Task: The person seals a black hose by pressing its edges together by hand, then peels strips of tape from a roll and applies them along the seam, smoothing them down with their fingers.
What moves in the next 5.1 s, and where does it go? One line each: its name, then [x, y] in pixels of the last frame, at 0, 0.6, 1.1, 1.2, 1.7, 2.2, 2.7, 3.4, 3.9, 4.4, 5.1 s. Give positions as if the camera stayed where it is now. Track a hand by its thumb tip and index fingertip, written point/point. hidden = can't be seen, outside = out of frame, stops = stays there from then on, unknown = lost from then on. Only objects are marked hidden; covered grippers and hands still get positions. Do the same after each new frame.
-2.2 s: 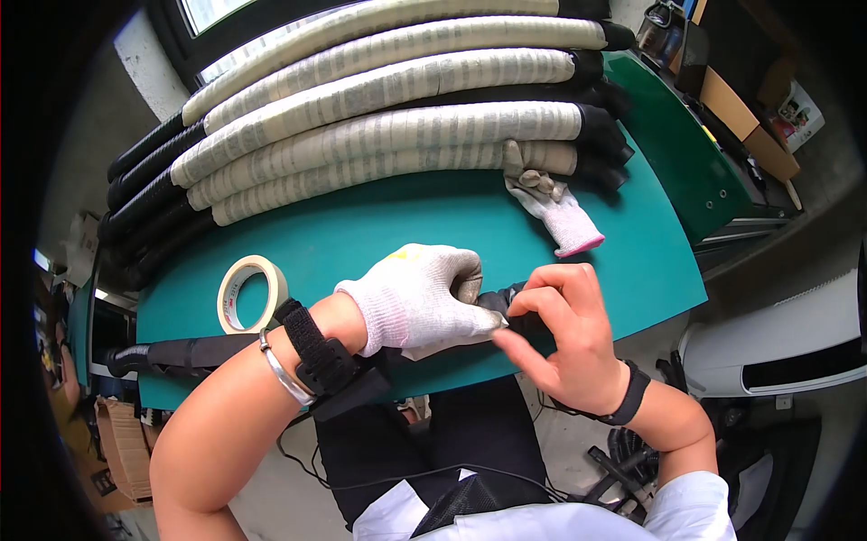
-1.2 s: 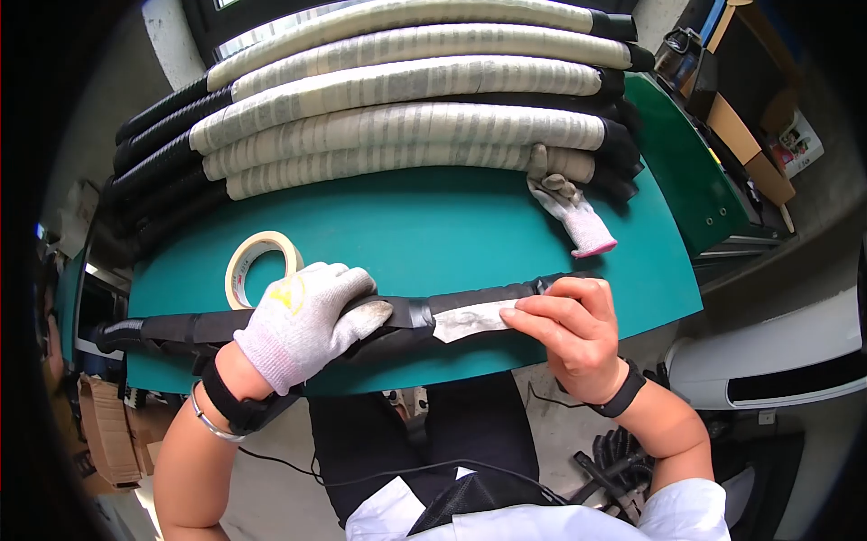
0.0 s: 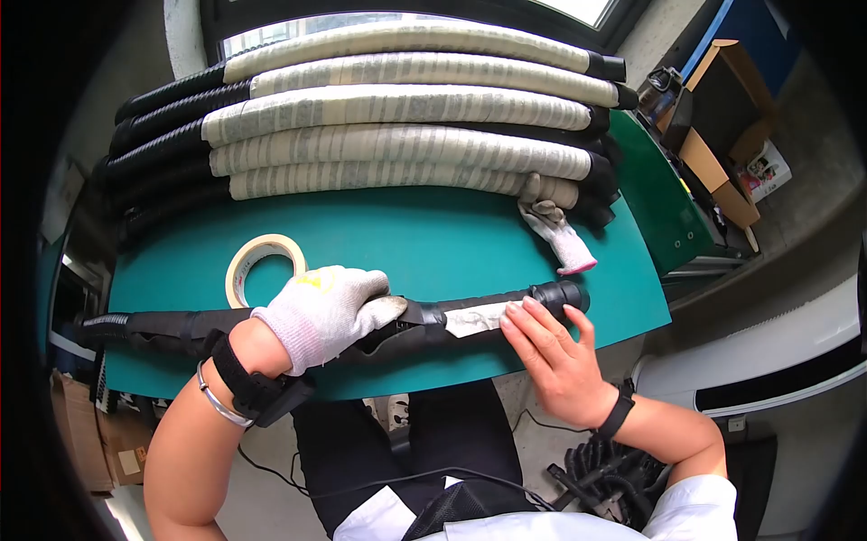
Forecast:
strip of masking tape: [490, 318] [485, 327] [479, 329] [475, 325] [480, 324] [471, 327] [484, 327] [496, 325] [492, 319] [498, 313] [478, 330]
left hand: [399, 305]/[372, 308] [395, 311]/[379, 295] [464, 326]/[422, 331] [470, 332]/[430, 335] [477, 326]/[444, 329] [456, 325]/[427, 330] [359, 310]/[352, 284] [377, 331]/[350, 320] [376, 323]/[347, 316] [375, 317]/[347, 316] [374, 330]/[352, 319]
right hand: [540, 358]/[510, 324] [520, 358]/[491, 327] [510, 356]/[490, 323] [508, 356]/[490, 321] [506, 355]/[489, 320] [500, 349]/[477, 321] [499, 352]/[468, 329] [491, 375]/[457, 322] [489, 354]/[450, 316] [468, 359]/[447, 311] [501, 377]/[510, 320]

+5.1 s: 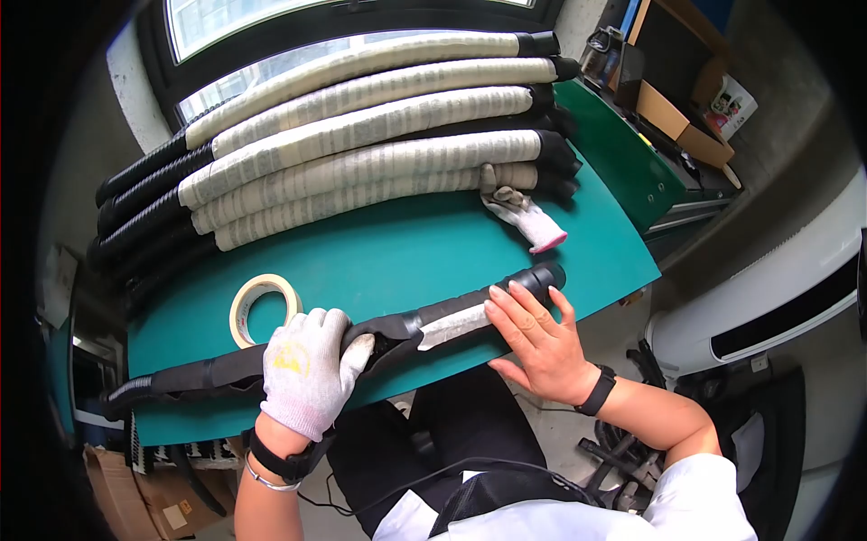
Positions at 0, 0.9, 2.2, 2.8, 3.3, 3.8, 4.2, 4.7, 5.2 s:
black foam-sleeved hose: [359, 346] [360, 344] [359, 354] [360, 358] [349, 355] [399, 346] stops
strip of masking tape: [463, 322] [432, 332] [468, 327] [468, 334] [432, 340] [486, 327] [493, 326] stops
left hand: [364, 341]/[343, 335] [364, 338]/[344, 333] [369, 349]/[346, 339] [365, 355]/[347, 340] [343, 362]/[329, 323] [288, 390]/[260, 345] [251, 355]/[241, 327] [272, 291]/[270, 302] [239, 345]/[251, 326]
right hand: [493, 362]/[486, 307] [422, 356]/[409, 302] [541, 329]/[517, 291] [508, 329]/[511, 301] [423, 356]/[424, 311] [471, 354]/[467, 276] [481, 348]/[482, 302] [475, 349]/[475, 294] [483, 355]/[474, 306]

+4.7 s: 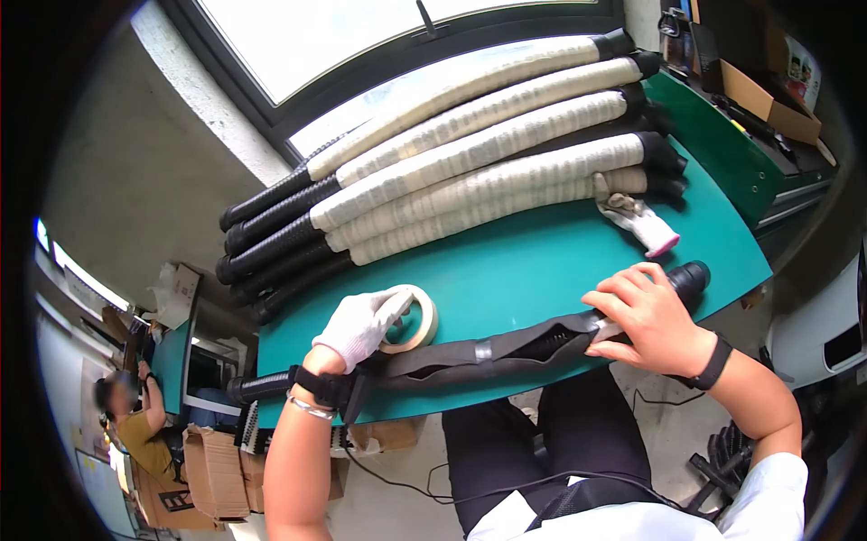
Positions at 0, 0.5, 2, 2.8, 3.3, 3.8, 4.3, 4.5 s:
strip of masking tape: [607, 329] [608, 335] [633, 284] stops
left hand: [407, 299]/[405, 308] [374, 345]/[386, 329] [540, 337]/[529, 312] [535, 332]/[534, 306] [537, 336]/[541, 314] stops
right hand: [591, 351]/[592, 299] [600, 357]/[591, 311] [558, 330]/[552, 308] [562, 316]/[558, 309] [571, 325]/[557, 312] [577, 322]/[573, 297] [574, 323]/[566, 304] [576, 334]/[560, 314]

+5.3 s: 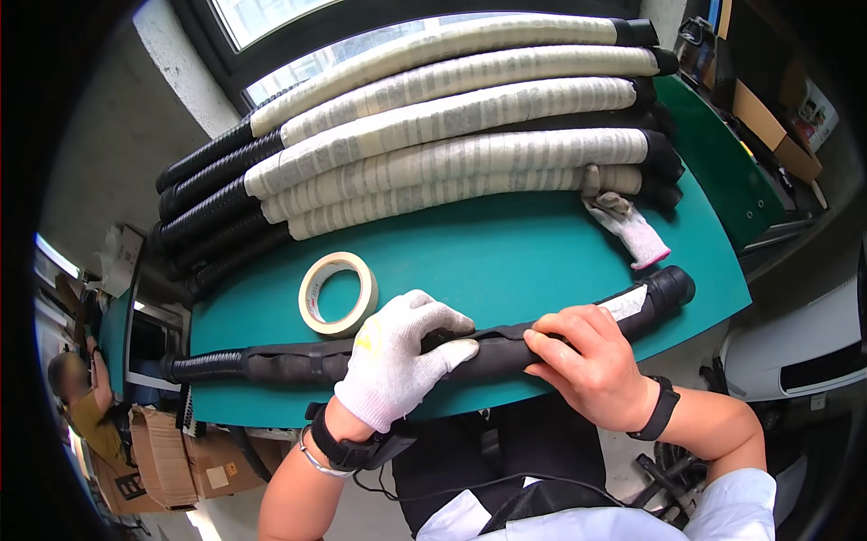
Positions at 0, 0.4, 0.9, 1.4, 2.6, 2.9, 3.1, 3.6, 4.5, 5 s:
black foam-sleeved hose: [477, 354] [476, 354] [468, 352] [469, 352] [465, 353] [458, 357] [465, 357] [454, 359] [465, 362] [475, 365]
roll of masking tape: [337, 293] [337, 293] [337, 293] [337, 293] [337, 293] [337, 293] [337, 293] [337, 293] [327, 275] [429, 298]
left hand: [467, 355]/[463, 325] [467, 351]/[471, 324] [463, 345]/[471, 322] [470, 391]/[480, 326] [469, 376]/[475, 332] [472, 381]/[466, 334] [410, 364]/[374, 298] [439, 392]/[448, 350] [309, 305]/[316, 296] [426, 349]/[424, 322]
right hand: [535, 369]/[531, 339] [542, 369]/[510, 343] [539, 360]/[509, 335] [538, 365]/[510, 339] [511, 385]/[493, 335] [495, 376]/[475, 336] [496, 374]/[477, 339] [500, 373]/[461, 345] [501, 382]/[474, 356] [497, 381]/[475, 368]

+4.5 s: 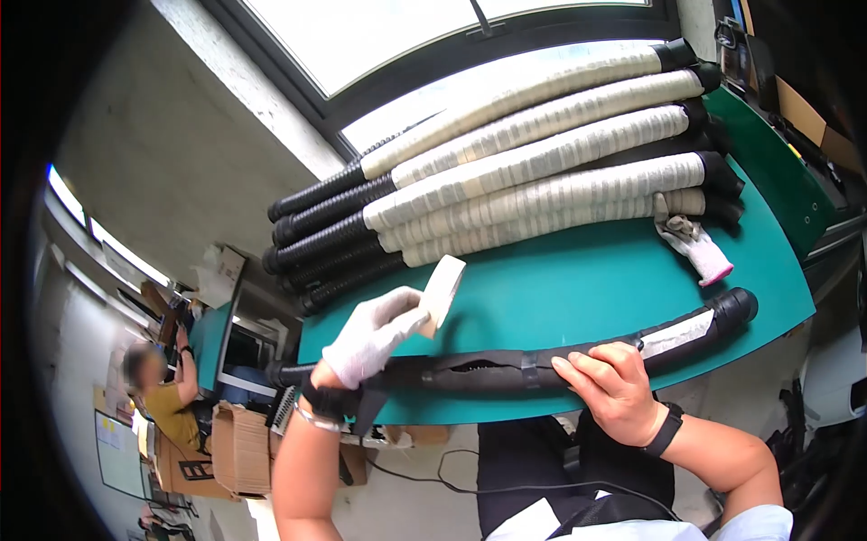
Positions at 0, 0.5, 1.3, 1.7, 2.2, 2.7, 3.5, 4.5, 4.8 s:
roll of masking tape: [440, 295] [526, 314] [509, 329] stops
left hand: [426, 317]/[430, 311] [521, 352]/[520, 332] [524, 377]/[528, 360] [526, 375]/[528, 360] [530, 370]/[527, 358] [529, 369]/[529, 357] [533, 369]/[529, 357] stops
right hand: [582, 387]/[560, 362] [579, 386]/[560, 371] [564, 370]/[567, 357] [562, 354]/[566, 338] [560, 350]/[566, 345] [561, 348]/[566, 340] [563, 346]/[569, 343] [559, 348]/[567, 336] [563, 349]/[569, 347]

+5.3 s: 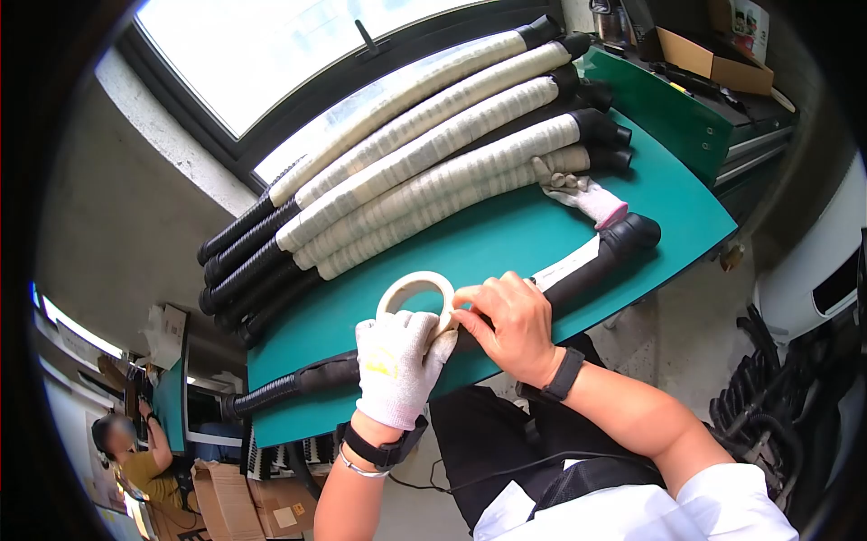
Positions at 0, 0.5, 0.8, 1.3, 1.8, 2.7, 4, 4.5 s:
roll of masking tape: [416, 311] [418, 310] [416, 308] [419, 311] [368, 342] [304, 313] [330, 329] [330, 329]
strip of masking tape: hidden hidden hidden hidden [428, 330] [427, 290] [452, 282] [485, 316]
left hand: [450, 338]/[434, 329] [428, 353]/[424, 327] [431, 351]/[426, 325] [438, 356]/[428, 330] [371, 355]/[367, 348] [302, 312]/[296, 317] [460, 361]/[457, 322] [462, 361]/[451, 334]
right hand: [452, 316]/[461, 302] [454, 316]/[454, 295] [458, 313]/[455, 294] [461, 308]/[474, 307] [467, 311]/[479, 312] [479, 300]/[489, 301] [483, 255]/[502, 277] [514, 289]/[540, 294]

